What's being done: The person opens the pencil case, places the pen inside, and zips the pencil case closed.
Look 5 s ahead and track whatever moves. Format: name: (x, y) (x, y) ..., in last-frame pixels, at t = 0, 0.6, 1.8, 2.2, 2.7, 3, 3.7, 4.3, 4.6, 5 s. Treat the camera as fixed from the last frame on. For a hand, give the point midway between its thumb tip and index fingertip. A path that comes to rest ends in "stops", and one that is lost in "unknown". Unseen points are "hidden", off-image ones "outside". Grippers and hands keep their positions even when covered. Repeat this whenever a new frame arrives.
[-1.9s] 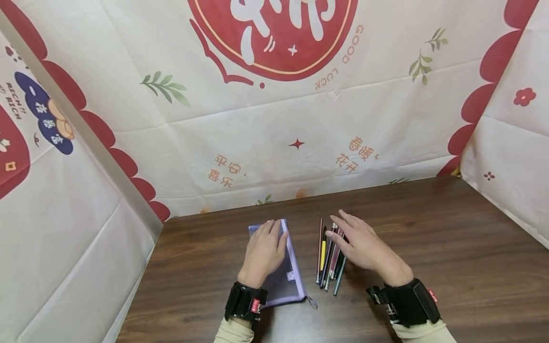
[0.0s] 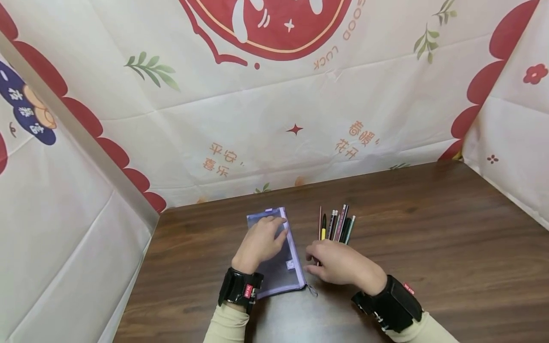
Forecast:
purple mesh pencil case: (276, 260) (277, 260) (282, 259) (282, 263) (283, 262) (285, 258) (290, 251) stops
left hand: (295, 225) (296, 227) (298, 231) (293, 233) (290, 236) (289, 232) (289, 230) (290, 230) (290, 231) (286, 233)
right hand: (315, 267) (319, 286) (329, 270) (333, 265) (336, 258) (338, 256) (333, 247) (317, 252) (316, 252) (333, 234)

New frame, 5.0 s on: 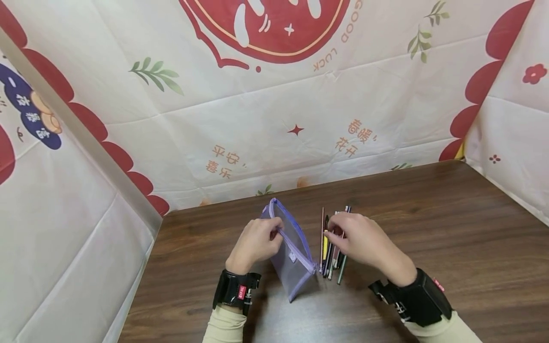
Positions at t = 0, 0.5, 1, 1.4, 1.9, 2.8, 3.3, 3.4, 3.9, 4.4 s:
black pen: (350, 229) (350, 229) (350, 229) (350, 229) (344, 244) (342, 245) (342, 238) (342, 237) (343, 232) (342, 230)
right hand: (336, 234) (352, 228) (355, 236) (359, 240) (359, 242) (358, 242) (353, 238) (353, 237) (353, 234) (351, 232)

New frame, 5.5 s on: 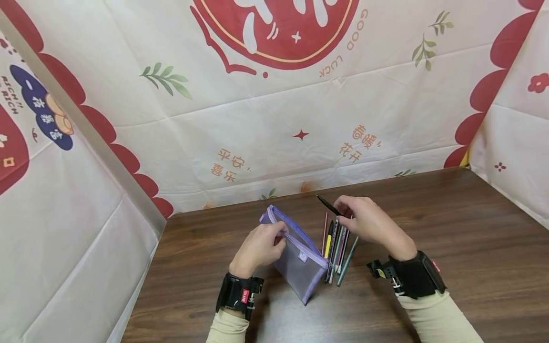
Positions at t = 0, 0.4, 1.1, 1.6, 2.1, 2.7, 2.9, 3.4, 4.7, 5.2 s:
purple mesh pencil case: (296, 256) (299, 251) (296, 245) stops
black pen: (337, 212) (337, 211) (334, 211) (324, 214) (311, 212) (306, 212) (302, 216) (298, 219) (291, 232) hidden
right hand: (346, 214) (344, 209) (340, 209) (329, 213) (317, 210) (310, 211) (307, 213) (303, 216) (300, 223) (315, 214)

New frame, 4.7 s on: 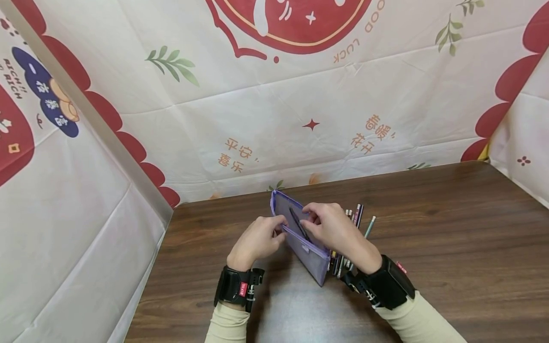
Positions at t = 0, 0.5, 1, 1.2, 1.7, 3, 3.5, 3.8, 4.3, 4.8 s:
right hand: (310, 217) (325, 208) (337, 209) (346, 213) (350, 222) (353, 236) stops

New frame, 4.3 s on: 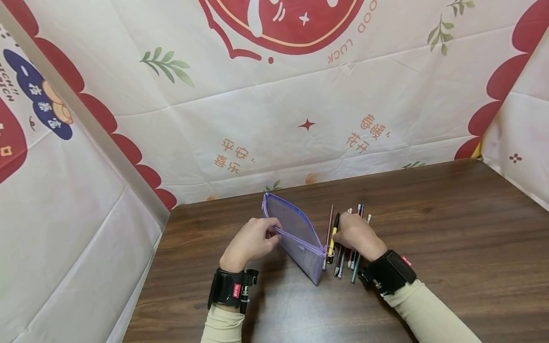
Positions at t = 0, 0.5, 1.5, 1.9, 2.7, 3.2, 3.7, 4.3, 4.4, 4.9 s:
dark red pencil with white eraser: (345, 243) (345, 241) (342, 235) (338, 227) (337, 224) (336, 220) (338, 213) (332, 203) (331, 201) (330, 197)
right hand: (348, 237) (350, 236) (346, 226) (344, 221) (343, 219) (341, 215) (343, 209) (337, 198) (337, 196) (335, 192)

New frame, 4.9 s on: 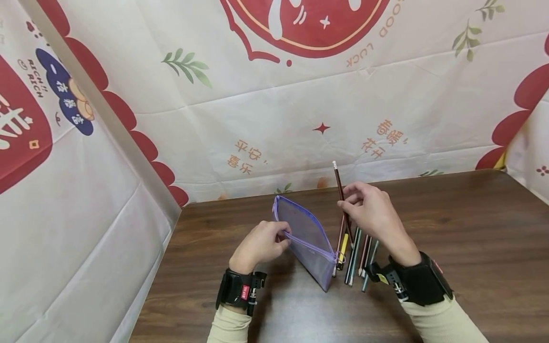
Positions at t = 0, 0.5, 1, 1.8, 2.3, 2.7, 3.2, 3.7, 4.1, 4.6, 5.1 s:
dark red pencil with white eraser: (344, 204) (345, 196) (347, 193) (329, 197) (320, 206) (319, 210) (318, 214) (316, 218) (312, 222) (310, 223) hidden
right hand: (350, 199) (351, 193) (354, 191) (337, 197) (328, 206) (325, 209) (323, 211) (321, 217) (317, 223) stops

